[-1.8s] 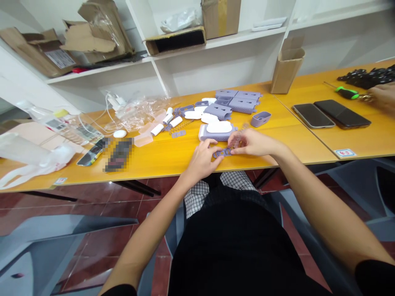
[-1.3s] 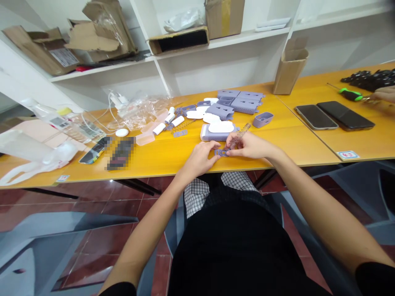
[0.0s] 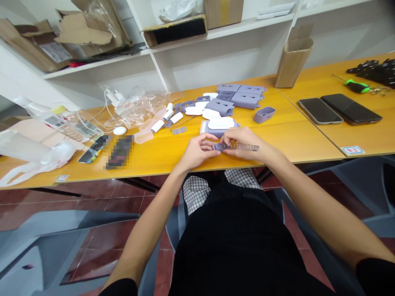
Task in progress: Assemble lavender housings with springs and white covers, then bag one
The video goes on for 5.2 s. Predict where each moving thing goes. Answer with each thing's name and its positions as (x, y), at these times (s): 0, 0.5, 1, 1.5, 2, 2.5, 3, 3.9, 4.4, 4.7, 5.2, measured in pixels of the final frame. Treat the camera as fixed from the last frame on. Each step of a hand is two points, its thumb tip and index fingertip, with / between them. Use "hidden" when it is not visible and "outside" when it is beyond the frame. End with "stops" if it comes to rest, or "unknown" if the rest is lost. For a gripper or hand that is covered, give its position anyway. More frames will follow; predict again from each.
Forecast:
long metal coil spring: (241, 146) (244, 144) (243, 148) (247, 142) (249, 141) (249, 138) (242, 144) (238, 148) (239, 145) (239, 144) (241, 142)
right hand: (223, 152)/(230, 149) (223, 152)/(231, 148) (222, 150)/(227, 148) (220, 151)/(233, 145) (221, 150)/(235, 142) (221, 146)/(234, 140) (227, 151)/(231, 146) (226, 151)/(230, 149) (228, 151)/(230, 148) (227, 151)/(231, 148) (230, 150)/(233, 145)

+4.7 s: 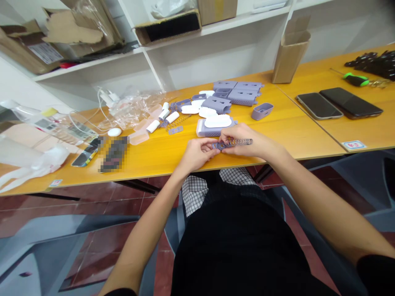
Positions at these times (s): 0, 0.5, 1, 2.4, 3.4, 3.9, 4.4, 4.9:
right hand: (224, 150)/(228, 146) (227, 149)/(231, 143) (227, 149)/(230, 145) (218, 147)/(228, 142) (221, 150)/(231, 146) (224, 148)/(233, 145) (222, 150)/(219, 142) (222, 148)/(222, 141)

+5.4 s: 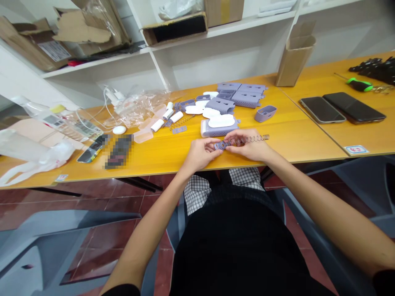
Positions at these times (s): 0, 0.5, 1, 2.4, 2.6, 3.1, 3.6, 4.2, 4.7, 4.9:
long metal coil spring: (247, 140) (247, 141) (246, 142) (242, 142) (242, 139) (244, 141) (242, 141) (238, 143) (235, 141) (239, 141)
right hand: (225, 148)/(225, 142) (226, 147)/(225, 143) (226, 147)/(226, 142) (228, 150)/(227, 146) (228, 151)/(225, 146) (226, 152)/(221, 148) (226, 152)/(220, 148) (223, 150)/(217, 145) stops

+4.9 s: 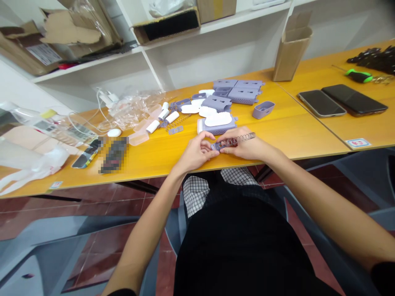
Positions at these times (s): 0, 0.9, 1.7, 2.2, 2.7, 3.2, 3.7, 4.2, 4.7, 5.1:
long metal coil spring: (236, 140) (237, 143) (240, 144) (246, 140) (239, 144) (245, 139) (245, 129) (250, 125) stops
small flat lavender plate: (217, 146) (217, 146) (219, 147) (219, 145) (219, 145) (218, 145) (220, 146) (222, 151) (227, 148) (228, 148)
left hand: (220, 154)/(214, 142) (221, 153)/(212, 145) (221, 153)/(216, 148) (220, 151)/(219, 143) (220, 152)/(220, 143) (221, 151)/(220, 143) (216, 156)/(221, 149) (228, 155)/(226, 152) (232, 153)/(226, 140) (228, 150)/(222, 142)
right hand: (219, 151)/(214, 146) (223, 150)/(217, 147) (226, 147)/(221, 144) (224, 146)/(219, 143) (228, 146)/(223, 144) (226, 146)/(223, 140) (224, 152)/(224, 142) (231, 123)/(228, 138) (230, 121)/(226, 134) (228, 121)/(225, 139)

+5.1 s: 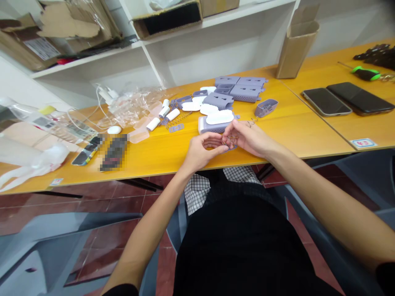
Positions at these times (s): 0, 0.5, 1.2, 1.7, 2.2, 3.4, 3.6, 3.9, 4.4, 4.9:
long metal coil spring: (251, 124) (251, 124) (256, 131) (257, 133) (253, 138) (248, 147) (249, 146) (248, 146) (241, 147) (246, 139)
small flat lavender plate: (230, 147) (230, 147) (226, 146) (225, 147) (223, 149) (224, 151) (225, 151) (225, 151) (223, 151) (227, 152)
left hand: (230, 149)/(224, 140) (230, 151)/(221, 140) (231, 154)/(222, 143) (228, 150)/(221, 149) (225, 155)/(222, 146) (227, 156)/(218, 152) (227, 156)/(218, 154) (228, 156)/(218, 155) (225, 153)/(216, 153) (229, 158)/(219, 156)
right hand: (231, 119)/(228, 138) (231, 120)/(226, 138) (228, 149)/(237, 141) (227, 149)/(241, 139) (227, 149)/(241, 141) (231, 154)/(236, 148) (231, 153)/(235, 149) (228, 153)/(235, 148) (224, 150)/(235, 148) (231, 155)/(233, 151)

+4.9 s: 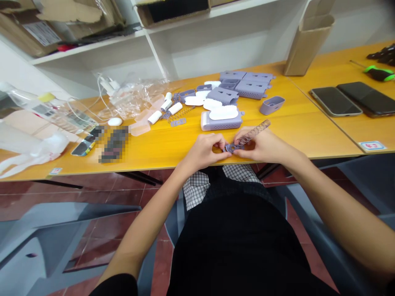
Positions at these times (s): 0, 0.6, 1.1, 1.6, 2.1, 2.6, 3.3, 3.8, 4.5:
long metal coil spring: (250, 136) (253, 133) (262, 133) (264, 138) (264, 135) (256, 145) (253, 143) (253, 148) (262, 150)
left hand: (231, 154)/(220, 152) (230, 154)/(221, 152) (233, 151)/(227, 146) (233, 151)/(229, 144) (232, 151)/(231, 144) (231, 152)/(229, 148) (227, 151)/(230, 146) (228, 148)/(229, 150) (230, 147)/(230, 150)
right hand: (233, 152)/(236, 148) (233, 151)/(241, 145) (229, 150)/(244, 142) (230, 148)/(243, 144) (230, 149)/(244, 144) (231, 150)/(225, 143) (231, 150)/(230, 148) stops

